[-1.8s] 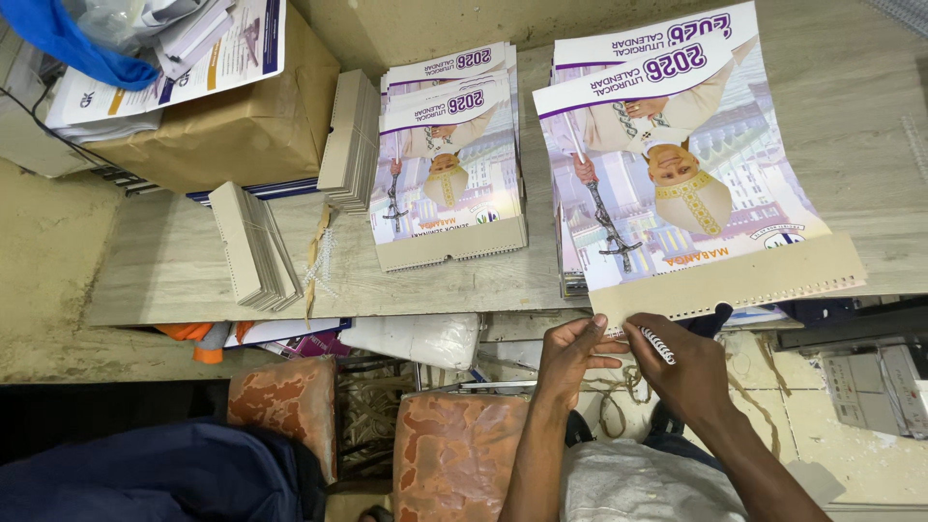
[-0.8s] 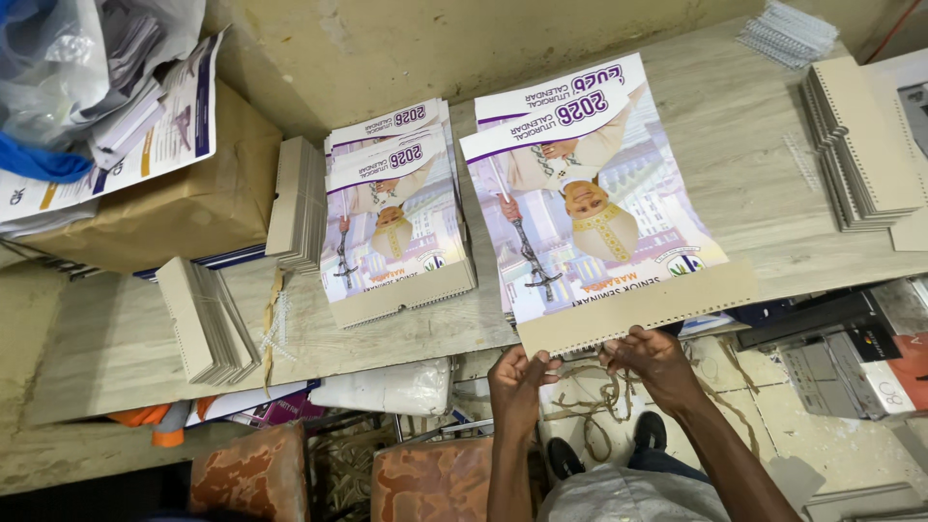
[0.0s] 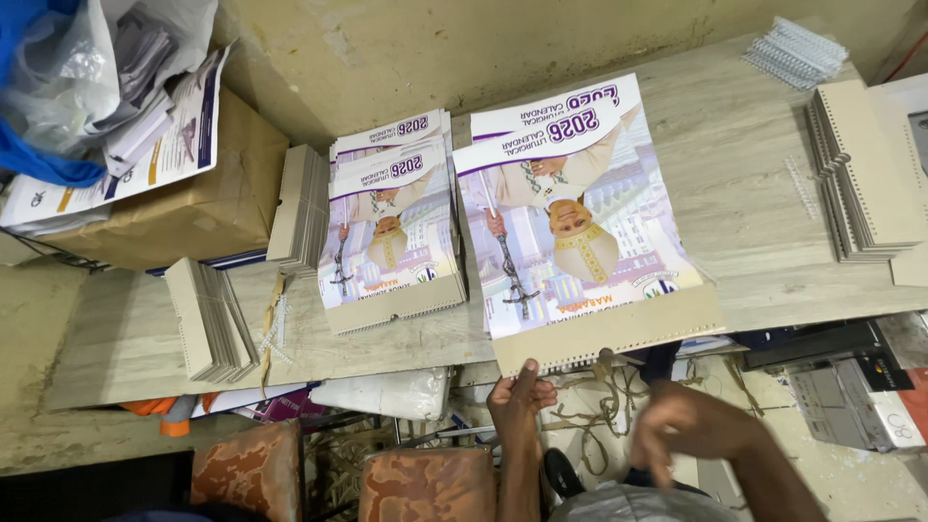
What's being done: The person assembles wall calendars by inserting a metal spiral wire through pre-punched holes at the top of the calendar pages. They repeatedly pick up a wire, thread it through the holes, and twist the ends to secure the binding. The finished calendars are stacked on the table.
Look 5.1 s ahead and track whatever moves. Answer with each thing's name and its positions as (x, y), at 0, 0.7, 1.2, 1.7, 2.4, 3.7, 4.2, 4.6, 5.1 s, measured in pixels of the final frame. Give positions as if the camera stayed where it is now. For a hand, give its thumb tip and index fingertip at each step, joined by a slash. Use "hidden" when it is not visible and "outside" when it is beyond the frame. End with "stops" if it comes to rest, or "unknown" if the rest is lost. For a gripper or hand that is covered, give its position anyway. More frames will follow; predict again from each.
2026 calendar with cardboard header: (580, 239) (581, 237) (578, 240) (583, 241) (574, 241) (370, 260) (378, 241) stops
2026 calendar page set: (548, 112) (548, 112) (548, 112) (548, 112) (548, 112) (548, 112) (548, 112) (583, 203) (580, 198)
white binding wire: hidden (698, 220) (705, 353) (657, 358) (651, 347) hidden hidden hidden hidden
left hand: (532, 371)/(543, 387) (539, 369)/(544, 382) (594, 360)/(602, 368) (619, 358)/(617, 377) (618, 356)/(624, 362) (328, 341)/(320, 363) (503, 329)/(486, 310) (557, 339)/(542, 324) (545, 338)/(541, 319)
right hand: (683, 442)/(668, 475) (707, 229)/(717, 248) (696, 334)/(692, 367) (641, 366)/(645, 356) (687, 346)/(684, 348) (411, 338)/(399, 358) (439, 402)/(444, 382) (537, 423)/(524, 421) (570, 325)/(598, 343)

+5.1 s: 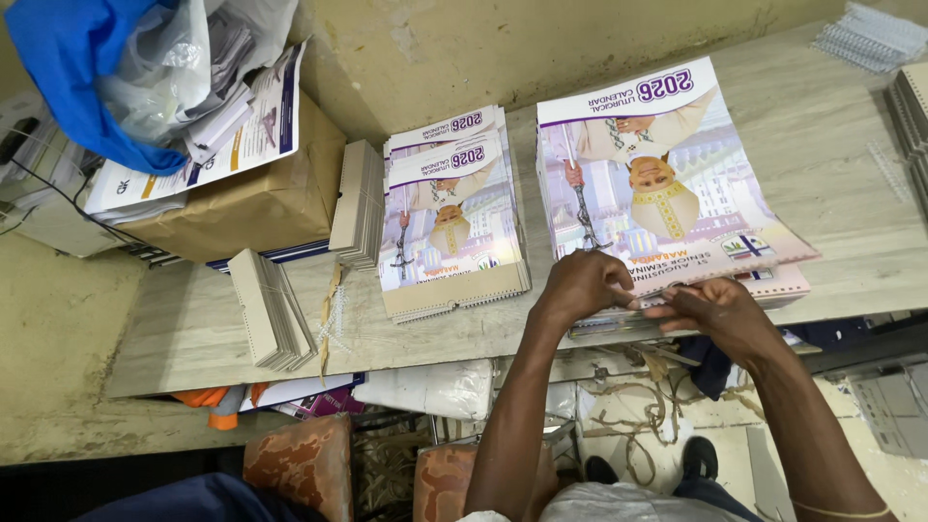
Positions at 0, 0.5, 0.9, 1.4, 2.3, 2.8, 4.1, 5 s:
left hand: (638, 315)/(631, 297) (618, 286)/(626, 296) (631, 314)/(625, 287) (625, 311)/(621, 287) (626, 305)/(625, 285) (629, 304)/(627, 284) (642, 315)/(634, 289) (646, 340)/(632, 369)
right hand: (666, 301)/(700, 319) (657, 316)/(657, 337) (649, 305)/(671, 314) (652, 314)/(675, 328) (649, 308)/(668, 319) (654, 300)/(667, 318) (659, 294)/(661, 301) (754, 234)/(743, 235)

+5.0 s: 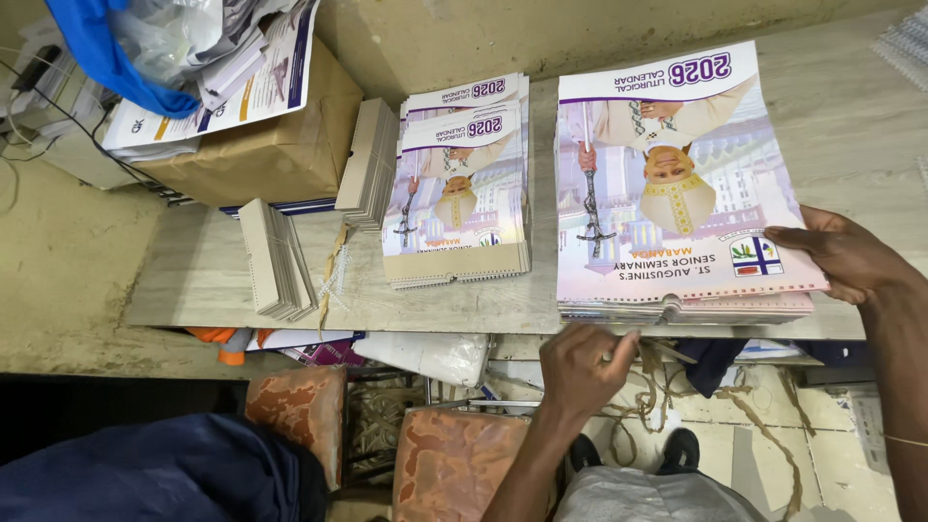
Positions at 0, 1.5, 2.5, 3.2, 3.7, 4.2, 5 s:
2026 calendar page set: (671, 177) (714, 137) (677, 232) (661, 234) (655, 232) (665, 235) (661, 240)
punched cardboard strip: hidden hidden hidden (720, 311) (702, 340) (694, 348) (677, 357)
left hand: (634, 341)/(618, 368) (609, 266)/(611, 270) (585, 357)/(587, 369) (580, 363)/(579, 372) (560, 361)/(566, 376) (563, 375)/(570, 361) (554, 371)/(560, 366)
right hand: (771, 242)/(759, 241) (835, 214)/(826, 217) unknown

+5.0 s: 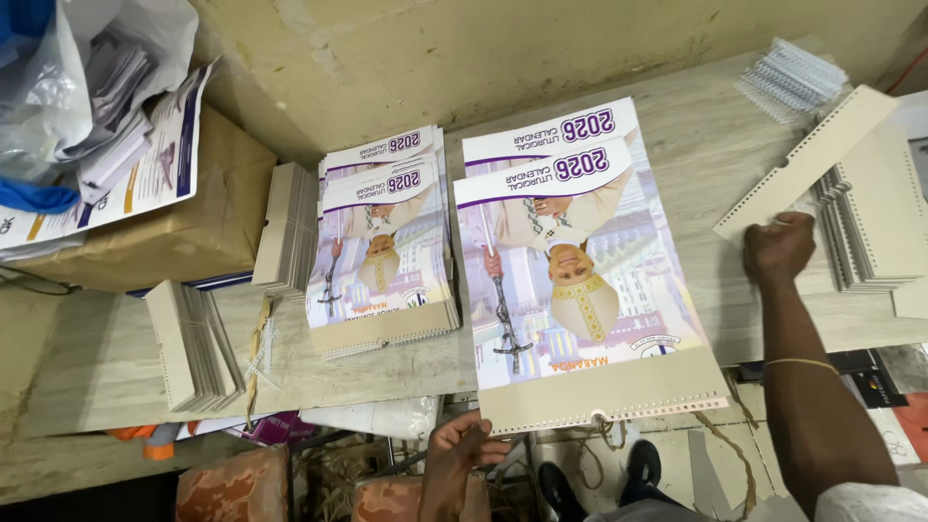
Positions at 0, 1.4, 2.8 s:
punched cardboard strip: (602, 396) (616, 389) (619, 388)
left hand: (487, 428)/(494, 417) (500, 423)/(503, 423) (515, 423)/(515, 420)
right hand: (755, 235)/(780, 226) (545, 447)/(518, 430) (587, 412)/(586, 426)

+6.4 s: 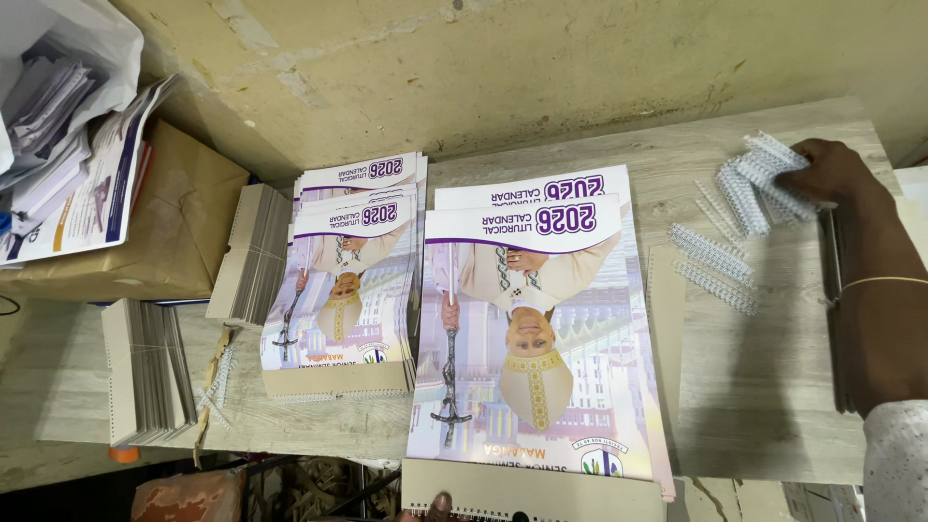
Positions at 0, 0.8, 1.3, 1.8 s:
bunch of white binding wires: (768, 181) (760, 168) (797, 183) (797, 183)
small clump of white binding wires: (713, 270) (713, 270) (690, 306) (680, 334)
right hand: (763, 184)/(775, 163) (729, 194)/(765, 159) (703, 289)/(703, 277) (752, 286)/(764, 259)

